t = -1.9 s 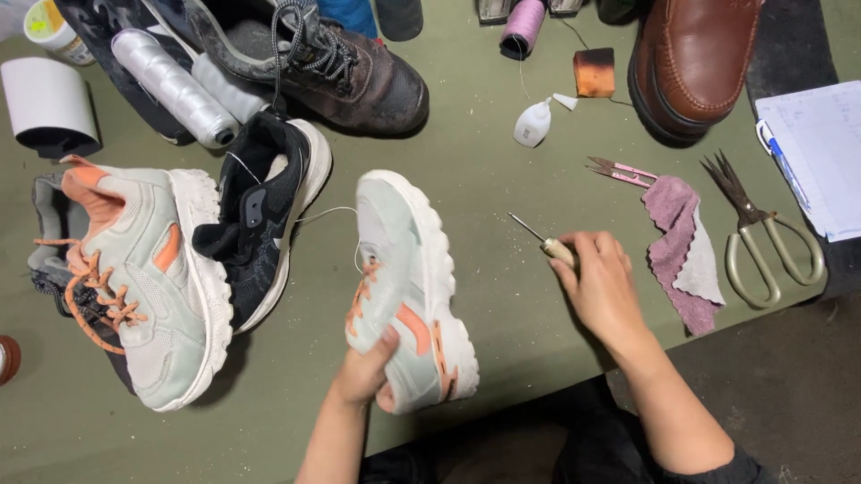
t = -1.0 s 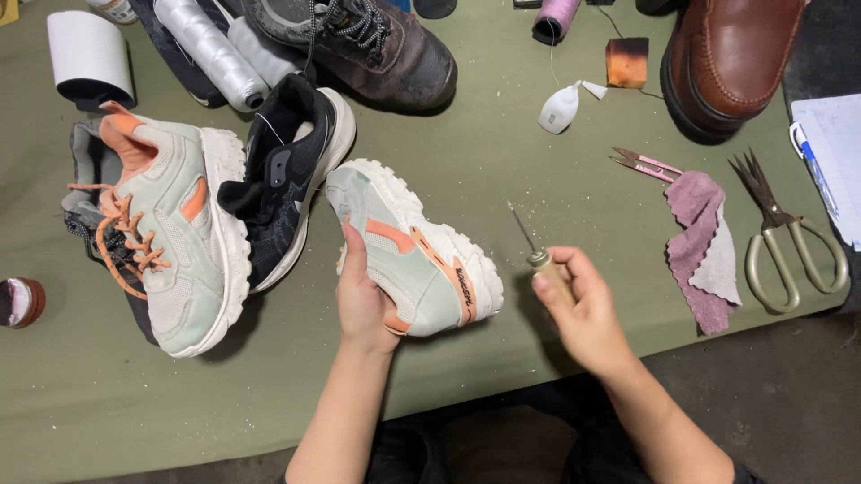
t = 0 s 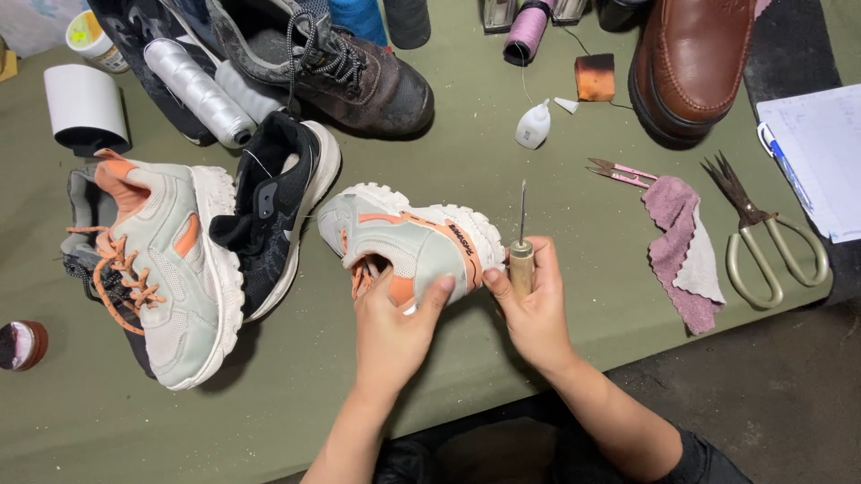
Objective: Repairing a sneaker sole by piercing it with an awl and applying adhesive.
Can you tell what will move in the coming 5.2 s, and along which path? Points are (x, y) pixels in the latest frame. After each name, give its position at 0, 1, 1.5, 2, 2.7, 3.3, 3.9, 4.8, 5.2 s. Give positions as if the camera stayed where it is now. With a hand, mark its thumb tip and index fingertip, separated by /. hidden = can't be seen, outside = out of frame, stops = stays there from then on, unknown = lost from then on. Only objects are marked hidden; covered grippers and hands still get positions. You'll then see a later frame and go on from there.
mint and orange sneaker: (410, 249) (407, 257) (415, 258) (419, 284) (431, 273) (423, 279) (413, 282) (418, 281) (422, 277)
wooden-handled awl: (521, 249) (515, 270) (526, 272) (523, 297) (501, 242) (486, 232) (475, 231) (487, 268) (461, 266)
left hand: (452, 267)/(432, 271) (449, 303)/(441, 313) (470, 305)/(453, 316) (425, 318)/(428, 292) (437, 304)/(429, 320) (411, 285)/(433, 274) (416, 304)/(433, 293) (426, 280)/(437, 269) (438, 297)/(442, 274)
right hand: (489, 266)/(511, 253) (486, 288)/(511, 272) (498, 290)/(520, 273) (531, 306)/(516, 281) (485, 252)/(489, 252) (469, 242)/(467, 240) (460, 237)/(471, 257) (491, 276)/(487, 263) (469, 278)/(459, 263)

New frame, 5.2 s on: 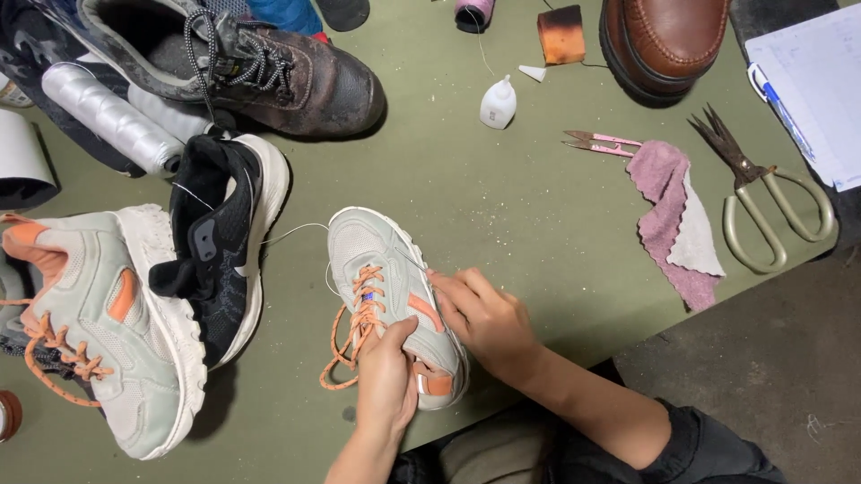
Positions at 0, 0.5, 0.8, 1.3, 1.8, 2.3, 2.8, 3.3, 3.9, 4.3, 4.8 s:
mint and orange sneaker: (394, 298) (392, 300) (389, 301) (391, 297) (394, 299) (393, 313) (403, 300) (409, 282) stops
wooden-handled awl: (436, 280) (439, 279) (432, 273) (434, 274) (436, 273) (499, 230) (509, 226) (527, 255) (516, 265) (516, 262) (523, 251)
left hand: (414, 320)/(417, 290) (400, 320)/(401, 295) (395, 322)/(399, 298) (408, 315)/(409, 290) (411, 315)/(413, 288) (403, 353)/(413, 357) (396, 352)/(410, 354) (405, 337)/(393, 340) (406, 335)/(404, 327) (405, 337)/(402, 332) (403, 338)/(403, 335)
right hand: (446, 291)/(432, 277) (451, 284)/(437, 269) (444, 288)/(430, 272) (446, 282)/(431, 274) (440, 279)/(431, 273) (498, 251)/(495, 212) (512, 237)/(506, 209) (532, 264)/(524, 244) (520, 272)/(514, 253) (520, 269)/(514, 250) (528, 259)/(522, 243)

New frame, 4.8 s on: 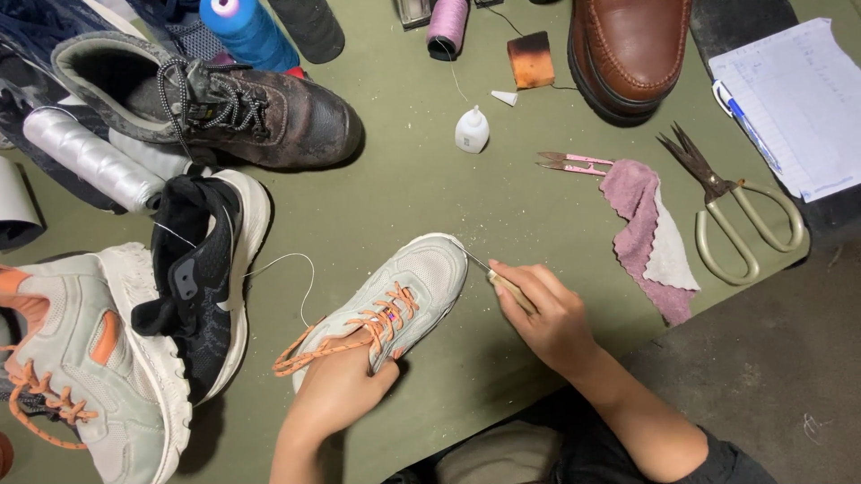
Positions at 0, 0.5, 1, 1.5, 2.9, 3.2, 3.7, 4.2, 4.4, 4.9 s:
mint and orange sneaker: (390, 304) (391, 303) (392, 316) (374, 337) (373, 304) (380, 291) (385, 285) (368, 287) (364, 293) (375, 285)
wooden-handled awl: (496, 277) (480, 282) (522, 248) (516, 261) (471, 242) (477, 228) (466, 242) (447, 351) (435, 363) (440, 338)
left hand: (385, 366)/(385, 362) (384, 364)/(383, 363) (389, 382)/(379, 379) (393, 404)/(381, 396) (411, 310)/(349, 287) (410, 295)/(368, 271) (413, 283)/(378, 274) (397, 301)/(381, 299) (395, 304)/(385, 288) (412, 295)/(388, 272)
right hand: (502, 284)/(495, 269) (485, 287)/(477, 272) (514, 266)/(507, 258) (501, 275)/(502, 278) (455, 276)/(478, 266) (459, 257)/(482, 255) (450, 266)/(469, 259) (451, 341)/(451, 336) (456, 332)/(460, 347) (443, 318)/(459, 334)

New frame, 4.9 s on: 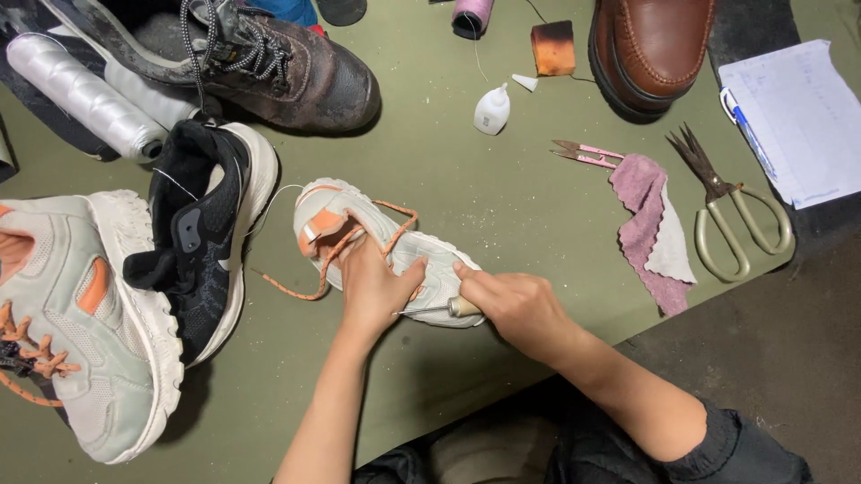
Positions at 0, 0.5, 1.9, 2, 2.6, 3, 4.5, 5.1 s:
mint and orange sneaker: (387, 253) (388, 260) (334, 223) (324, 212) (277, 186) (267, 193) stops
wooden-handled awl: (453, 308) (529, 284) (467, 289) (468, 292) (430, 283) (438, 247) (426, 287) (416, 309)
left hand: (421, 267)/(397, 243) (408, 280)/(386, 256) (376, 241)/(343, 239) (381, 244)/(341, 252) (353, 245)/(310, 212) (353, 249)/(298, 214) (349, 249)/(295, 205) (353, 248)/(296, 204)
right hand: (459, 288)/(472, 305) (534, 296)/(532, 277) (463, 299)/(461, 276) (462, 310)/(461, 279) (427, 295)/(427, 273) (429, 254)/(430, 233) (418, 287)/(420, 280) (397, 301)/(404, 301)

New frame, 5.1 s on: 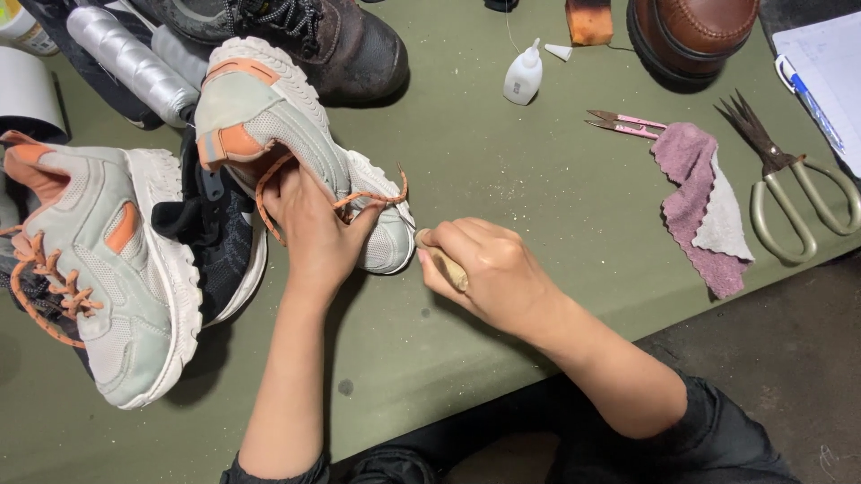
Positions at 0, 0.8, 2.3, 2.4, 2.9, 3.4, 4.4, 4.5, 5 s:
wooden-handled awl: (439, 257) (455, 258) (439, 255) (439, 255) (467, 247) (446, 254) (429, 252) stops
right hand: (419, 247)/(426, 249) (462, 274)/(461, 258) (449, 272)/(437, 238) (451, 274)/(438, 239) (475, 266)/(464, 229) (452, 271)/(439, 238) (437, 274)/(430, 236) (436, 275)/(428, 235) (437, 266)/(424, 231)

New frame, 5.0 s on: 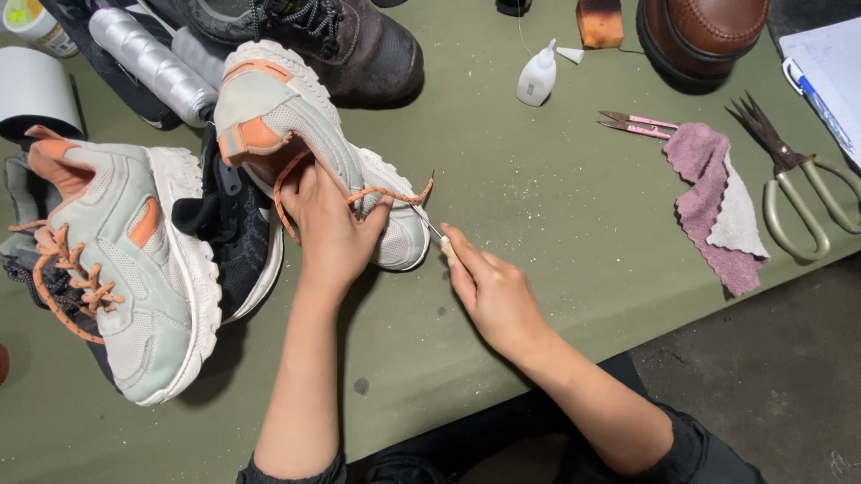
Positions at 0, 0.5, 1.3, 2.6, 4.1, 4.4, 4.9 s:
wooden-handled awl: (445, 245) (434, 227) (457, 228) (450, 223) (451, 222) (450, 212) (451, 211)
right hand: (455, 262)/(442, 228) (455, 248)/(443, 223) (435, 227)/(439, 221) (428, 214)/(430, 220) (427, 214)/(431, 220) (426, 208)/(434, 212) (422, 206)/(426, 208)

